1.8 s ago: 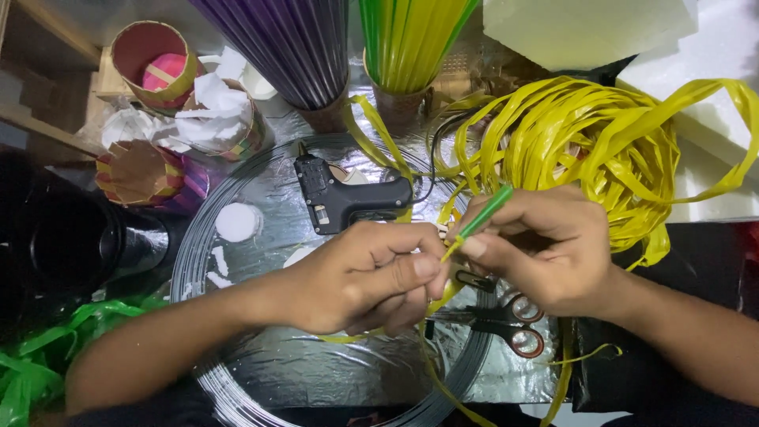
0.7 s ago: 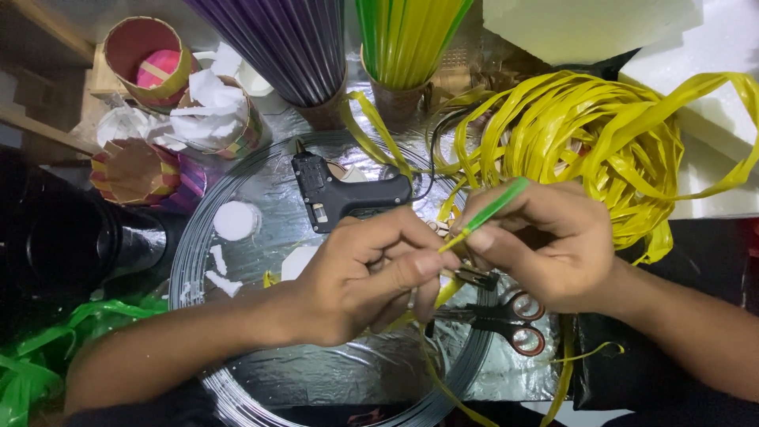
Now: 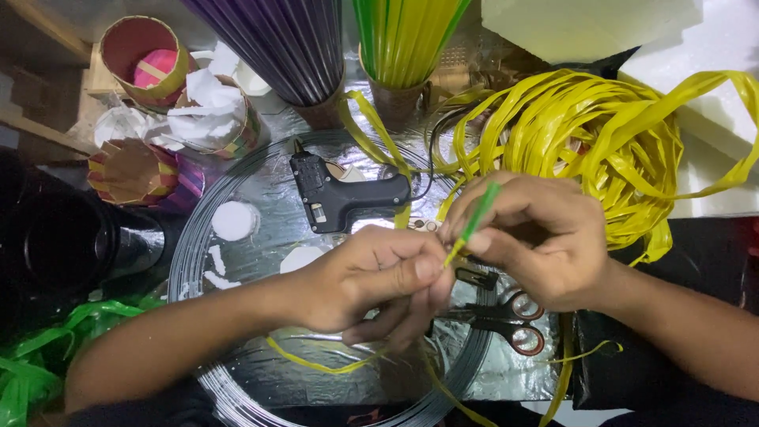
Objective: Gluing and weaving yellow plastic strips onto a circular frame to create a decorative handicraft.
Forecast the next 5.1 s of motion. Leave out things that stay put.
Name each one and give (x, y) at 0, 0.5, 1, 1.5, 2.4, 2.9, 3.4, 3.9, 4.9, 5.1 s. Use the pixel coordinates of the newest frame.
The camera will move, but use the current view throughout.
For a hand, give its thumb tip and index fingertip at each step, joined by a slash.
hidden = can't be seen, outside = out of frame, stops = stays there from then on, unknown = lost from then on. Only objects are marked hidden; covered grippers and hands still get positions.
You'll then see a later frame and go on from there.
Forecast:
short green straw piece: (479, 211) (492, 214) (467, 201) (465, 193) (410, 239) (433, 206) (449, 187) (445, 189) (465, 190) (460, 175)
thin twisted yellow plastic strip: (451, 255) (453, 262) (449, 246) (452, 241) (444, 247) (458, 233) (475, 236) (468, 241) (447, 240) (448, 233)
left hand: (439, 269)/(433, 305) (447, 285)/(438, 282) (435, 256)/(441, 288) (444, 250)/(440, 288) (428, 256)/(435, 230) (404, 210)/(422, 210) (416, 259)/(401, 274) (433, 243)/(439, 224) (447, 264)/(446, 265) (443, 255)/(454, 261)
right hand: (463, 238)/(465, 232) (478, 246)/(467, 239) (463, 234)/(458, 228) (467, 233)/(466, 231) (460, 251)/(451, 245) (470, 238)/(475, 227) (478, 223)/(487, 211) (467, 227)/(475, 210) (464, 222)/(472, 208) (470, 212)/(469, 205)

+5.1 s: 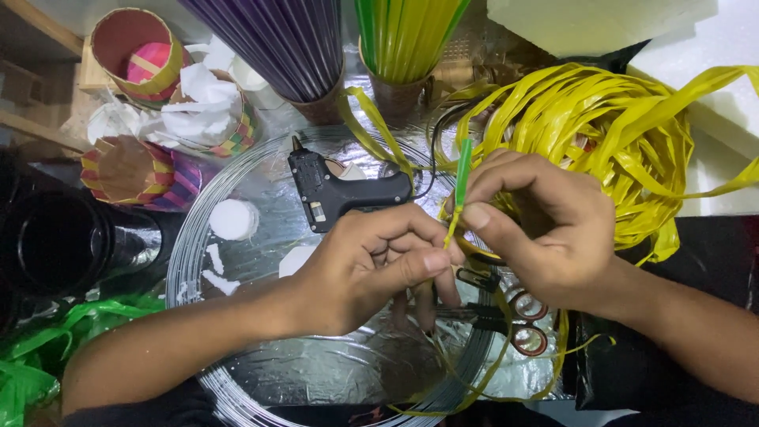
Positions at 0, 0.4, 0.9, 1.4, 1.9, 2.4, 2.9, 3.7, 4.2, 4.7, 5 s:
short green straw piece: (463, 173) (458, 165) (462, 163) (493, 173) (479, 180) (478, 192) (489, 205) (494, 234) (481, 204) stops
thin twisted yellow plastic strip: (451, 232) (445, 229) (446, 226) (450, 228) (448, 239) (450, 248) (444, 225) (447, 243) (437, 223) (440, 213) (437, 221)
left hand: (445, 256)/(456, 261) (445, 252)/(444, 257) (446, 249)/(442, 257) (435, 253)/(454, 253) (435, 252)/(442, 279) (435, 267)/(439, 290) (431, 237)/(441, 217) (433, 254)/(434, 248) (423, 233)/(426, 226) (415, 225)/(431, 199) (415, 236)/(435, 212)
right hand: (473, 211)/(472, 204) (471, 216)/(479, 205) (488, 206)/(482, 205) (481, 198)/(480, 189) (483, 216)/(478, 214) (478, 221)/(472, 216) (452, 236)/(452, 222) (453, 249)/(460, 235) (444, 247)/(449, 233) (456, 237)/(465, 232) (455, 228)/(461, 219)

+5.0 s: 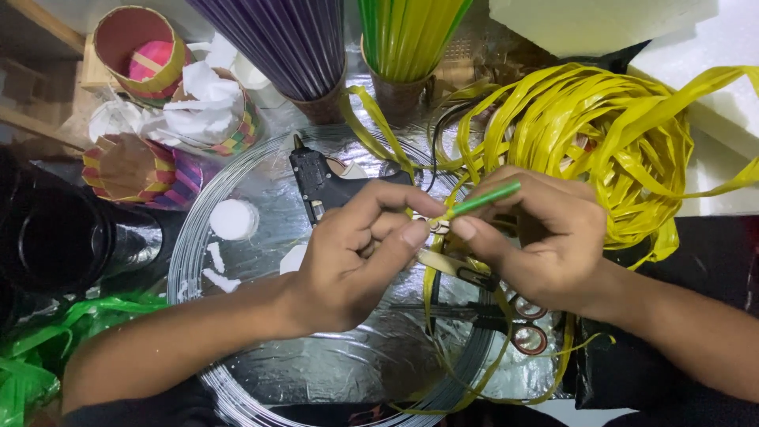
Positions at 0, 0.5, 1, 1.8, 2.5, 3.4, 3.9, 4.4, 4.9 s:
short green straw piece: (486, 198) (500, 223) (482, 220) (501, 189) hidden hidden hidden hidden hidden
thin twisted yellow plastic strip: (440, 219) (446, 229) (450, 235) (439, 215) (453, 252) (460, 270) (440, 230) (423, 236) (427, 247)
left hand: (418, 234)/(438, 210) (426, 230)/(442, 227) (436, 236)/(451, 263) (425, 233)/(431, 222) (445, 263)/(446, 265) (438, 302)/(440, 264) (411, 237)/(415, 240) (360, 256)/(371, 261) (416, 260)/(402, 254)
right hand: (458, 226)/(464, 217) (466, 229)/(467, 213) (464, 242)/(481, 233) (476, 230)/(481, 233) (476, 247)/(461, 240) (500, 262)/(475, 265) (463, 239)/(456, 230) (439, 244)/(452, 234) (474, 228)/(466, 246)

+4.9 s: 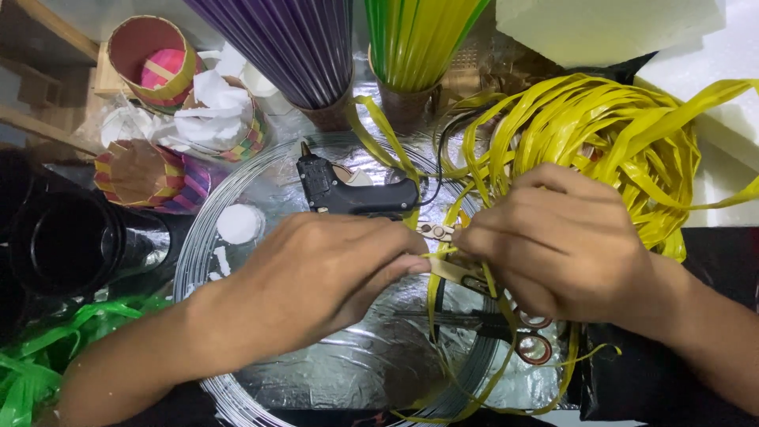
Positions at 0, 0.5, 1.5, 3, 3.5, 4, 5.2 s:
short green straw piece: hidden (497, 248) hidden (477, 186) (486, 227) (447, 212) (472, 228)
thin twisted yellow plastic strip: (433, 255) (440, 254) (442, 244) (439, 220) (456, 234) (445, 228) (435, 253)
left hand: (421, 268)/(407, 261) (407, 254)/(397, 270) (394, 279)/(403, 218) (419, 233)/(432, 220) (426, 256)/(443, 238) (399, 250)/(412, 236) (390, 264)/(402, 265)
right hand: (480, 237)/(471, 255) (465, 255)/(455, 255) (471, 250)/(456, 249) (478, 258)/(458, 245) (496, 199)/(507, 194) (522, 172)/(546, 169) (553, 242)/(546, 236)

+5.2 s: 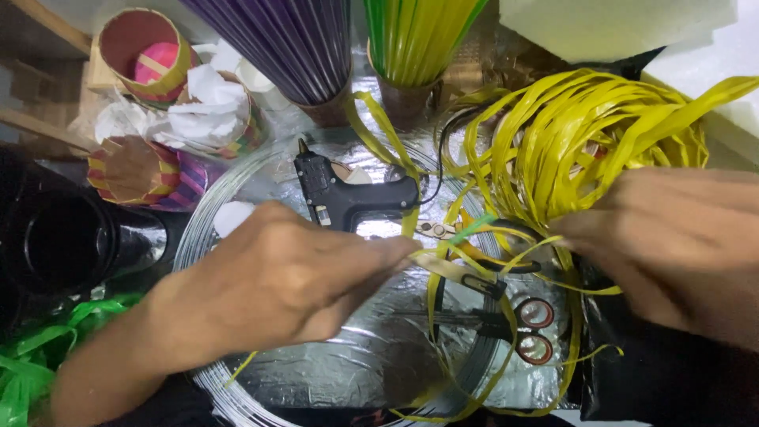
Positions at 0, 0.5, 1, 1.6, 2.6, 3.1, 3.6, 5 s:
short green straw piece: (473, 228) hidden hidden (455, 201) (442, 214) stops
thin twisted yellow plastic strip: (434, 253) (440, 251) (386, 269) (440, 244) (464, 232) (464, 237) (450, 242) (470, 225)
left hand: (388, 265)/(400, 265) (387, 260)/(420, 253) (359, 304)/(412, 283) (411, 257)/(436, 230) (445, 250)/(441, 236) (444, 252)/(454, 234) (441, 257)/(448, 235) (440, 245)/(471, 217)
right hand: (557, 241)/(550, 235) (458, 258)/(472, 251) (579, 302)/(539, 279) (453, 289)/(440, 232) (494, 228)/(488, 225) (464, 250)/(460, 224) (465, 252)/(465, 236) (489, 237)/(487, 226)

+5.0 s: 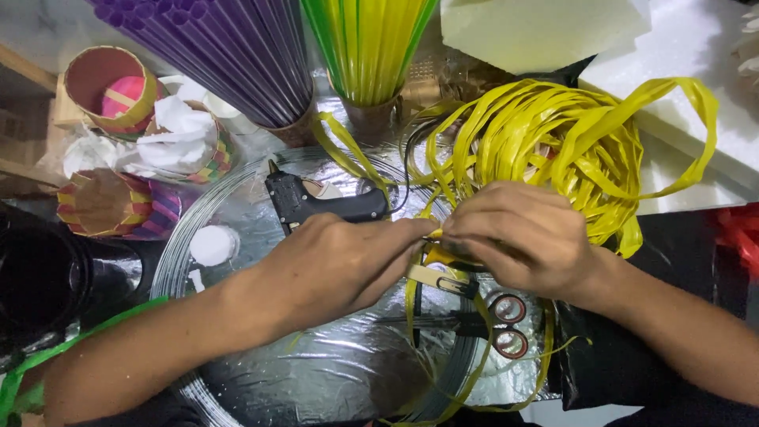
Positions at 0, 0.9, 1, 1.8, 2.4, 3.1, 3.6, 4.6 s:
thin twisted yellow plastic strip: (434, 234) (445, 230) (446, 231) (449, 234) (443, 251) (446, 262) (442, 250) (440, 279)
left hand: (408, 254)/(433, 227) (411, 251)/(421, 234) (412, 255)/(421, 238) (414, 253)/(436, 227) (420, 268)/(439, 231) (409, 290)/(433, 266) (419, 264)/(429, 232) (411, 280)/(412, 284)
right hand: (452, 243)/(449, 233) (466, 239)/(454, 219) (471, 233)/(464, 219) (469, 253)/(472, 240) (459, 247)/(448, 247) (456, 258)/(452, 257) (451, 272)/(446, 270) (456, 271)/(465, 274)

